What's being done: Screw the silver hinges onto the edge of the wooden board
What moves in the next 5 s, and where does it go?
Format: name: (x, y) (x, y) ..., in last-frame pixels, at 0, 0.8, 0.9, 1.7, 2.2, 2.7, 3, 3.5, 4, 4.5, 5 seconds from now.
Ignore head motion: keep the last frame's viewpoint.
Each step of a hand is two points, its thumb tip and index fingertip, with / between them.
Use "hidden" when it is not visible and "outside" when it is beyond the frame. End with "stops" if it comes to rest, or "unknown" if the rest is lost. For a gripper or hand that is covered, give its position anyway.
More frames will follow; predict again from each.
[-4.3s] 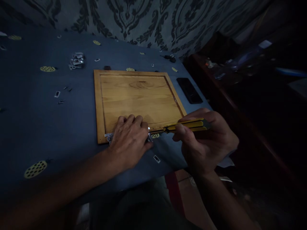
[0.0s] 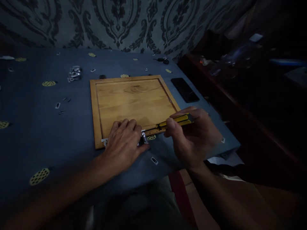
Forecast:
yellow and black screwdriver: (171, 123) (166, 122) (166, 123) (169, 124) (167, 123) (169, 125) (171, 125) (172, 126) (170, 126) (173, 130) (160, 128)
left hand: (146, 143)/(139, 135) (145, 143)/(139, 135) (145, 143)/(139, 135) (145, 143)/(138, 136) (145, 139)/(136, 131) (139, 150)/(130, 135) (137, 146)/(132, 137) stops
right hand: (165, 117)/(172, 124) (154, 118)/(169, 127) (154, 118)/(169, 127) (161, 119)/(168, 125) (159, 118)/(169, 126) (161, 119)/(171, 128) (162, 121)/(172, 129) (162, 121)/(172, 128) (160, 123)/(169, 128) (166, 124)/(171, 126) (153, 124)/(156, 128)

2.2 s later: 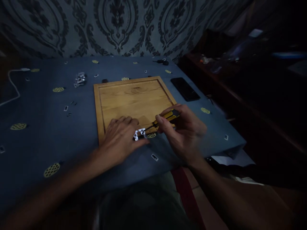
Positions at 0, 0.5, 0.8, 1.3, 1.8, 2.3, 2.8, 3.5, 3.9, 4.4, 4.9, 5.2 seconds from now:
yellow and black screwdriver: (163, 120) (164, 121) (166, 122) (166, 122) (166, 123) (166, 125) (155, 124) (148, 123) (145, 121) (146, 121) (159, 116) (154, 120)
left hand: (145, 137)/(137, 130) (139, 147)/(131, 134) (138, 144)/(133, 136) (139, 145)/(132, 135) (138, 145)/(131, 136) (138, 145)/(132, 136) (138, 145)/(132, 136) (139, 144)/(134, 134) (140, 144)/(134, 134) (139, 145)/(134, 133) (140, 145)/(133, 135) (140, 145)/(132, 135)
right hand: (155, 115)/(165, 123) (157, 116)/(167, 124) (157, 118)/(167, 125) (157, 118)/(167, 124) (156, 120)/(165, 124) (160, 120)/(164, 121) (149, 121)/(152, 124) (139, 123)/(144, 119) (138, 122)/(143, 119) (135, 123)/(150, 124) (148, 112)/(159, 115) (147, 117)/(155, 120)

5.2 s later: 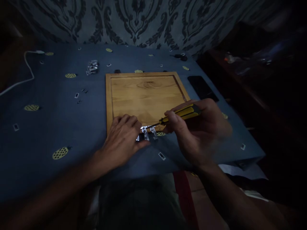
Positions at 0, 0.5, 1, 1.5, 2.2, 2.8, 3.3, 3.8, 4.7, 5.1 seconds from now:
yellow and black screwdriver: (174, 117) (167, 119) (165, 119) (164, 118) (168, 119) (174, 120) (170, 120) (167, 121) (176, 120) (172, 120)
right hand: (165, 113)/(175, 117) (159, 114)/(168, 119) (155, 117)/(161, 116) (152, 121)/(153, 118) (160, 117)/(157, 116) (166, 119)/(163, 117) (163, 119)/(160, 119) (159, 122)/(154, 120) (170, 122)/(168, 106) (166, 121)/(163, 112)

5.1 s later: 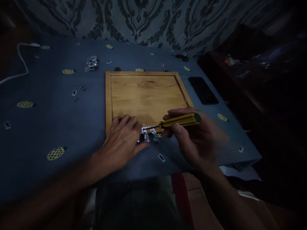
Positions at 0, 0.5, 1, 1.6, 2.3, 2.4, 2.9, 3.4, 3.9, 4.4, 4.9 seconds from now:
yellow and black screwdriver: (175, 122) (170, 122) (169, 120) (169, 120) (182, 120) (181, 121) (179, 126) (179, 124) (180, 124) (194, 124) (199, 125)
left hand: (147, 142)/(140, 132) (147, 142)/(141, 132) (148, 142)/(141, 132) (147, 142)/(141, 132) (147, 142)/(140, 132) (146, 141)/(140, 132) (146, 142)/(140, 132) (140, 125)/(138, 125) (128, 115)/(132, 118) (120, 107)/(121, 111) (120, 106)/(119, 110)
right hand: (168, 123)/(166, 113) (161, 123)/(160, 119) (160, 121)/(159, 118) (161, 121)/(160, 118) (174, 120)/(176, 115) (173, 122)/(176, 117) (172, 125)/(171, 121) (172, 123)/(172, 121) (172, 123)/(172, 120) (185, 123)/(189, 118) (194, 122)/(196, 119)

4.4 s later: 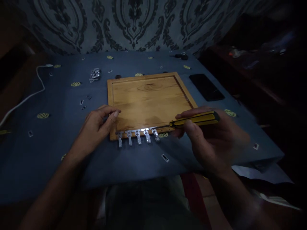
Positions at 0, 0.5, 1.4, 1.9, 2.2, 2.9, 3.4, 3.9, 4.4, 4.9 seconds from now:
yellow and black screwdriver: (187, 121) (193, 122) (204, 121) (202, 123) (188, 125) (176, 125) (174, 124) (174, 123) (174, 125) (174, 128)
left hand: (120, 112)/(122, 115) (120, 111)/(121, 115) (141, 129)/(137, 119) (153, 147)/(141, 128) (152, 147)/(140, 129) (152, 144)/(143, 132) stops
right hand: (180, 122)/(182, 116) (187, 120)/(189, 117) (197, 120)/(200, 116) (195, 121)/(197, 117) (180, 124)/(181, 120) (170, 124)/(170, 120) (167, 124)/(166, 120) (168, 124)/(165, 120) (166, 125)/(163, 123) (164, 128)/(164, 125)

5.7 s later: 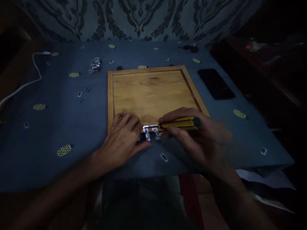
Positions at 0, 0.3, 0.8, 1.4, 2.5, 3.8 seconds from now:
yellow and black screwdriver: (174, 125) (170, 129) (170, 127) (192, 125) (207, 130) (179, 106)
left hand: (151, 143)/(141, 131) (151, 142)/(142, 131) (149, 143)/(142, 130) (150, 141)/(142, 131) (112, 113)/(115, 113) (89, 104)/(92, 106)
right hand: (165, 125)/(161, 124) (155, 130)/(154, 130) (160, 125)/(157, 127) (186, 121)/(181, 119) (208, 124)/(202, 122) (183, 105)/(181, 102)

